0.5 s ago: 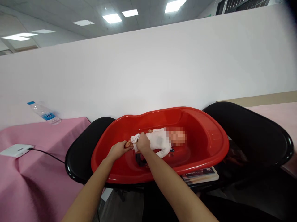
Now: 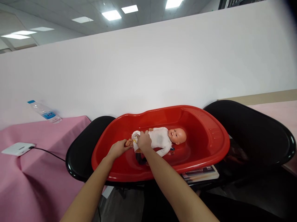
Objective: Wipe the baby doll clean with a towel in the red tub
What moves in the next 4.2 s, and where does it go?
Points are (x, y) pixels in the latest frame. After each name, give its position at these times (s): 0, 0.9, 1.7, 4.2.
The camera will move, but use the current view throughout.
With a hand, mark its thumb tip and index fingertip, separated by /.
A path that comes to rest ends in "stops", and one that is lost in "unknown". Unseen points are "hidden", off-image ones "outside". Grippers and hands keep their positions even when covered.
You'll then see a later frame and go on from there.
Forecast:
white towel: (136, 139) (137, 141) hidden (130, 142)

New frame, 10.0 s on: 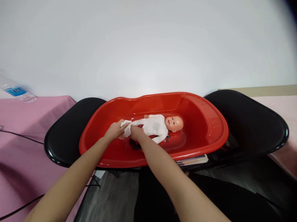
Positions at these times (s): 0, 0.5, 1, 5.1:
left hand: (128, 123)/(125, 126) (125, 123)/(122, 125) (126, 123)/(121, 127) (120, 122)/(123, 121)
right hand: (128, 134)/(128, 130) (129, 134)/(130, 130) (129, 135)/(130, 131) (133, 148)/(133, 140)

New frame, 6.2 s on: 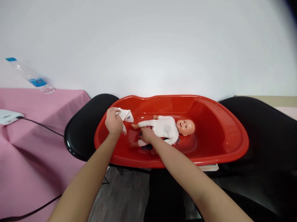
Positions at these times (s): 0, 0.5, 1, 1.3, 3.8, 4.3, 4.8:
white towel: (125, 117) (126, 116) (129, 120) (123, 116) (135, 127) (136, 126) hidden
left hand: (116, 115)/(121, 111) (120, 114)/(124, 109) (123, 113)/(126, 111) (115, 108)/(116, 105) (136, 119)/(132, 120) (136, 118)/(134, 119) unknown
right hand: (140, 135)/(140, 131) (145, 127)/(144, 123) (144, 134)/(141, 128) (140, 126)/(140, 123) unknown

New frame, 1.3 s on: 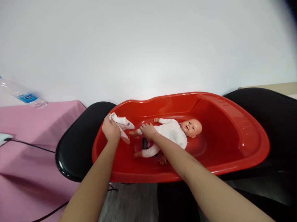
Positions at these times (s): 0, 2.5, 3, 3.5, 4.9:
white towel: (122, 125) (137, 134) (138, 133) hidden (136, 133)
left hand: (112, 118)/(113, 114) (137, 126)/(133, 127) (137, 125)/(135, 126) unknown

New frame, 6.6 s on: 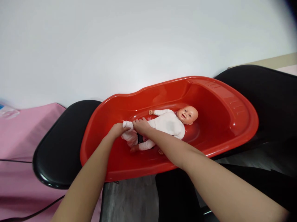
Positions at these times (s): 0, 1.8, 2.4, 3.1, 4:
white towel: (129, 132) hidden (119, 118) (120, 119) (122, 119)
right hand: (134, 127)/(134, 124) (134, 133)/(133, 130) (135, 134)/(134, 132) stops

